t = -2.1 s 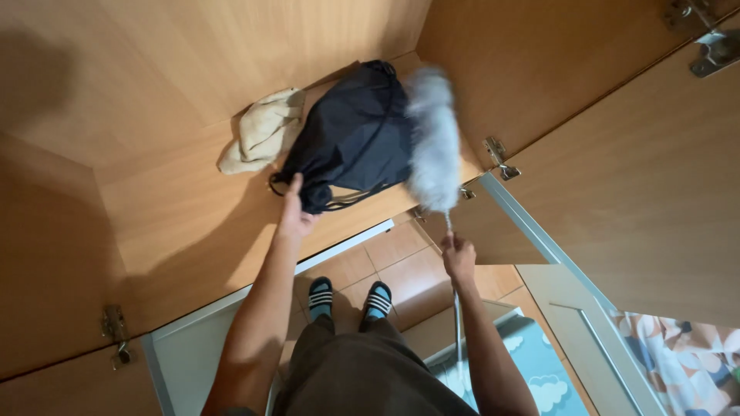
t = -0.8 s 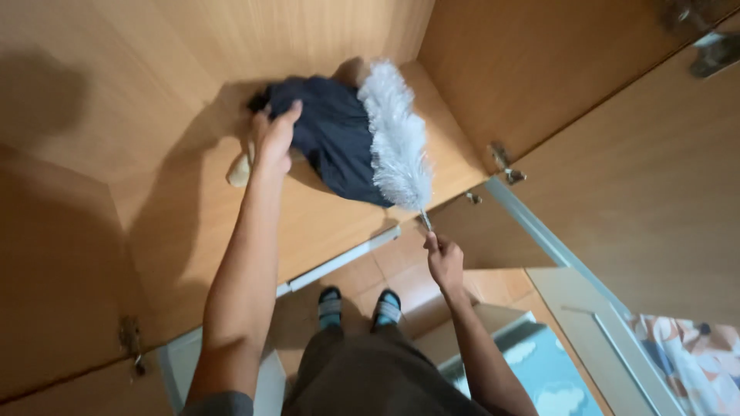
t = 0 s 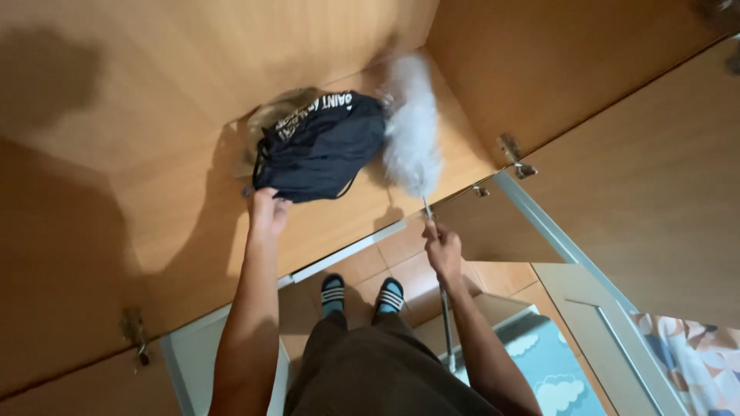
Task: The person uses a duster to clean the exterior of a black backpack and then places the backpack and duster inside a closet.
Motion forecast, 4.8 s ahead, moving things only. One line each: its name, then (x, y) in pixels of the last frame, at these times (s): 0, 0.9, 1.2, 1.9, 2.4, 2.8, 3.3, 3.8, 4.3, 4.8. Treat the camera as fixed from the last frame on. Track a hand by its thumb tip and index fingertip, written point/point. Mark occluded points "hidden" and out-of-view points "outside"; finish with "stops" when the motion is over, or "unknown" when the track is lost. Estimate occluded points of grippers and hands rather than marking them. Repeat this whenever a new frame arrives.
gray fluffy duster: (413, 141) (393, 155) (436, 133) (404, 121) (436, 126) stops
dark drawstring bag with white lettering: (320, 147) (324, 159) (332, 158) (320, 144) (343, 153) (353, 114) (426, 207) (440, 283) (446, 320) (416, 270)
left hand: (282, 186)/(280, 175) (285, 199)/(285, 190) (293, 202)/(295, 189) (268, 177)/(260, 162) (315, 177)/(311, 155) (344, 165)/(307, 110) (458, 158)/(439, 157) (526, 264)/(514, 268) (480, 294)/(472, 274) (444, 277)/(434, 269)
right hand: (427, 226)/(424, 241) (429, 230)/(427, 245) (428, 215)/(421, 213) (365, 206)/(361, 189) (331, 185)/(341, 152) (374, 111)/(377, 100) (479, 143)/(486, 154) (496, 295)/(513, 274) (496, 323)/(501, 318) (465, 280)/(468, 273)

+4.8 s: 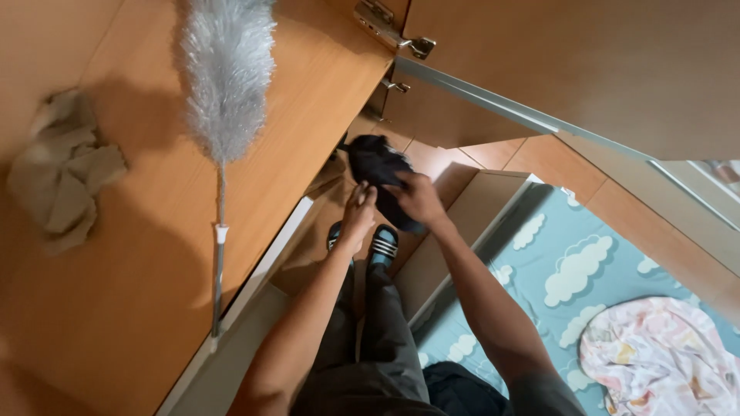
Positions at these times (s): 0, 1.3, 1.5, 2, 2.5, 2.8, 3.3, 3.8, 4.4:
dark drawstring bag with white lettering: (382, 179) (312, 178) (302, 177) stops
black backpack: (460, 391) (460, 391) (460, 391) (460, 391) (460, 391) (460, 391) outside outside outside
left hand: (372, 191)/(366, 183) (329, 186)/(322, 175) (373, 220)/(368, 204) (495, 335)/(496, 314) outside/(524, 404) outside/(519, 413) (472, 404)/(468, 372) outside outside
right hand: (392, 186)/(395, 176) (352, 181)/(355, 168) (390, 230)/(395, 220) (511, 361)/(519, 353) outside outside outside outside outside/(554, 401)

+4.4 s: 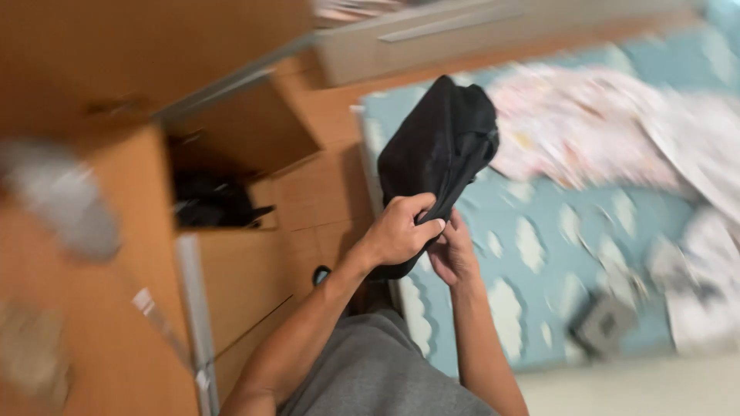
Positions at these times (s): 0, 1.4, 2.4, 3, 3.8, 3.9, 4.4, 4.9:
gray fluffy duster: (67, 210) (67, 210) (67, 210) outside outside outside outside outside
black backpack: (437, 150) outside (8, 256) outside outside outside outside outside
left hand: (439, 223)/(430, 222) (39, 381)/outside (169, 261)/(171, 254) (34, 329)/(26, 305) outside outside outside outside
right hand: (441, 218)/(438, 203) (107, 296)/(105, 291) (164, 281)/(163, 283) (126, 225)/(137, 230) (113, 192)/(128, 203) (103, 219)/(115, 227) (157, 239)/(136, 226) (168, 243)/(153, 230)

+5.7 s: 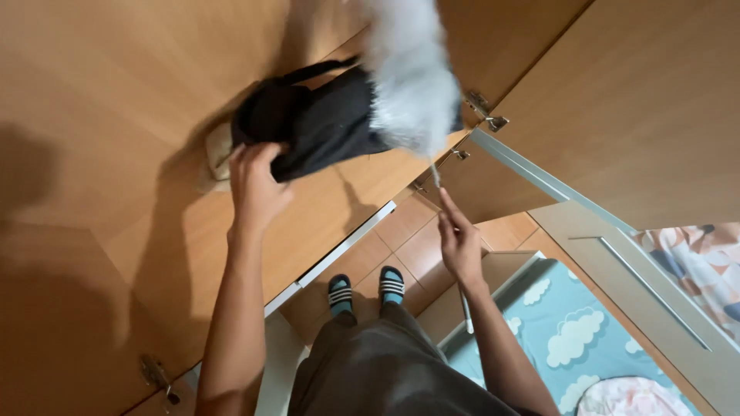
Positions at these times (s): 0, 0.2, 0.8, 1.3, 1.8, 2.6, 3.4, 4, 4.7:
gray fluffy duster: (412, 87) (353, 95) (443, 94) (353, 75) (404, 75) (457, 70) (383, 107) (268, 149) (426, 116)
black backpack: (335, 118) (315, 109) (339, 96) (333, 102) (340, 116) (353, 50) (280, 129) (309, 113) (343, 128)
left hand: (290, 168)/(286, 143) (314, 163)/(294, 116) (312, 150)/(296, 108) (323, 152)/(329, 139) (312, 188)/(325, 206) (347, 68)/(348, 45) (239, 182)/(226, 171) (243, 186)/(227, 163) (286, 100)/(314, 63)
right hand: (435, 216)/(436, 190) (418, 229)/(415, 208) (455, 229)/(453, 209) (426, 209)/(427, 187) (439, 204)/(439, 183) (465, 210)/(463, 187) (413, 212)/(410, 199) (414, 237)/(408, 233) (449, 209)/(448, 193)

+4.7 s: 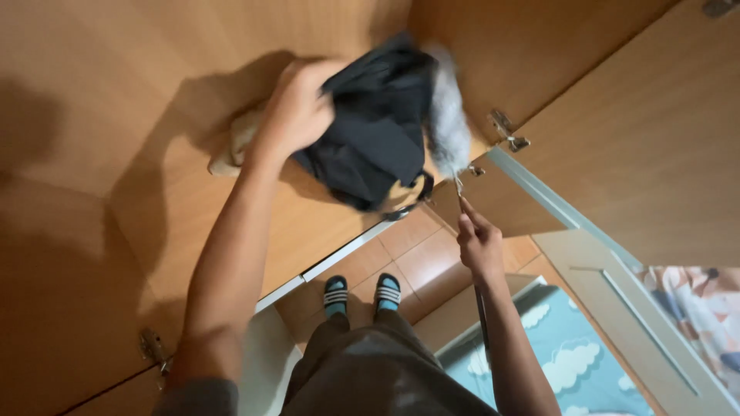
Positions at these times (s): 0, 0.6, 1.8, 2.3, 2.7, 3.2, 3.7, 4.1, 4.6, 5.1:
gray fluffy duster: (447, 121) (335, 101) (385, 90) (418, 96) (401, 95) (394, 96) (396, 96) (347, 108) (350, 112) (468, 91)
black backpack: (370, 125) (324, 120) (332, 122) (338, 123) (339, 125) (339, 127) (340, 126) (398, 111) (395, 109) (362, 89)
left hand: (318, 93)/(349, 59) (267, 140)/(259, 110) (295, 179)/(284, 148) (296, 189)/(286, 156) (309, 189)/(298, 161) (313, 189)/(300, 162) (322, 184)/(308, 162) (330, 175)/(319, 149) (324, 171)/(327, 144) (343, 24)/outside
right hand: (462, 215)/(462, 199) (428, 226)/(426, 210) (410, 201)/(410, 183) (447, 207)/(447, 189) (431, 212)/(434, 193) (428, 214)/(431, 195) (427, 213)/(430, 194) (418, 236)/(417, 213) (433, 229)/(432, 207) (480, 221)/(482, 199)

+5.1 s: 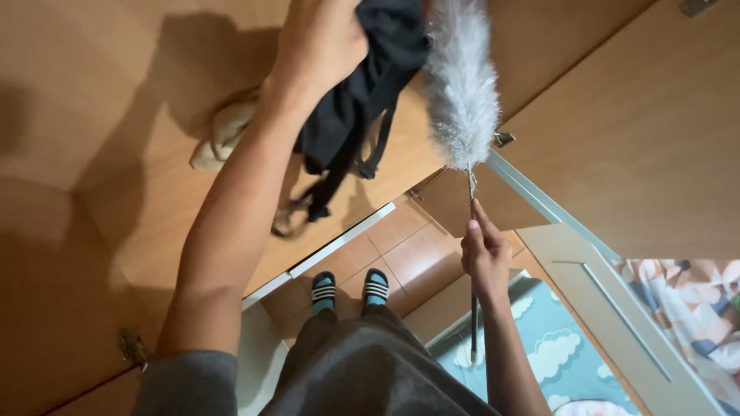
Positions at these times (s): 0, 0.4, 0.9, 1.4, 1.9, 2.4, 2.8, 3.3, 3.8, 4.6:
gray fluffy duster: (464, 95) (425, 103) (392, 91) (453, 136) (417, 122) (351, 152) (353, 161) (344, 144) (334, 141) (463, 136)
black backpack: (361, 87) (363, 116) (298, 125) (299, 76) (345, 115) (378, 116) (384, 120) (384, 121) (390, 122) (323, 133)
left hand: (344, 21)/outside (348, 86)/(370, 67) (380, 130)/(380, 108) (299, 10)/(299, 6) (333, 157)/(350, 137) (352, 188)/(351, 178) (328, 173)/(310, 150) (311, 169)/(297, 159) (312, 156)/(295, 141) (411, 171)/(392, 133)
right hand: (471, 223)/(473, 202) (435, 216)/(436, 196) (415, 243)/(413, 224) (461, 238)/(458, 222) (439, 251)/(441, 230) (437, 255)/(434, 239) (430, 257)/(424, 238) (418, 245)/(414, 229) (418, 251)/(417, 235) (458, 256)/(462, 239)

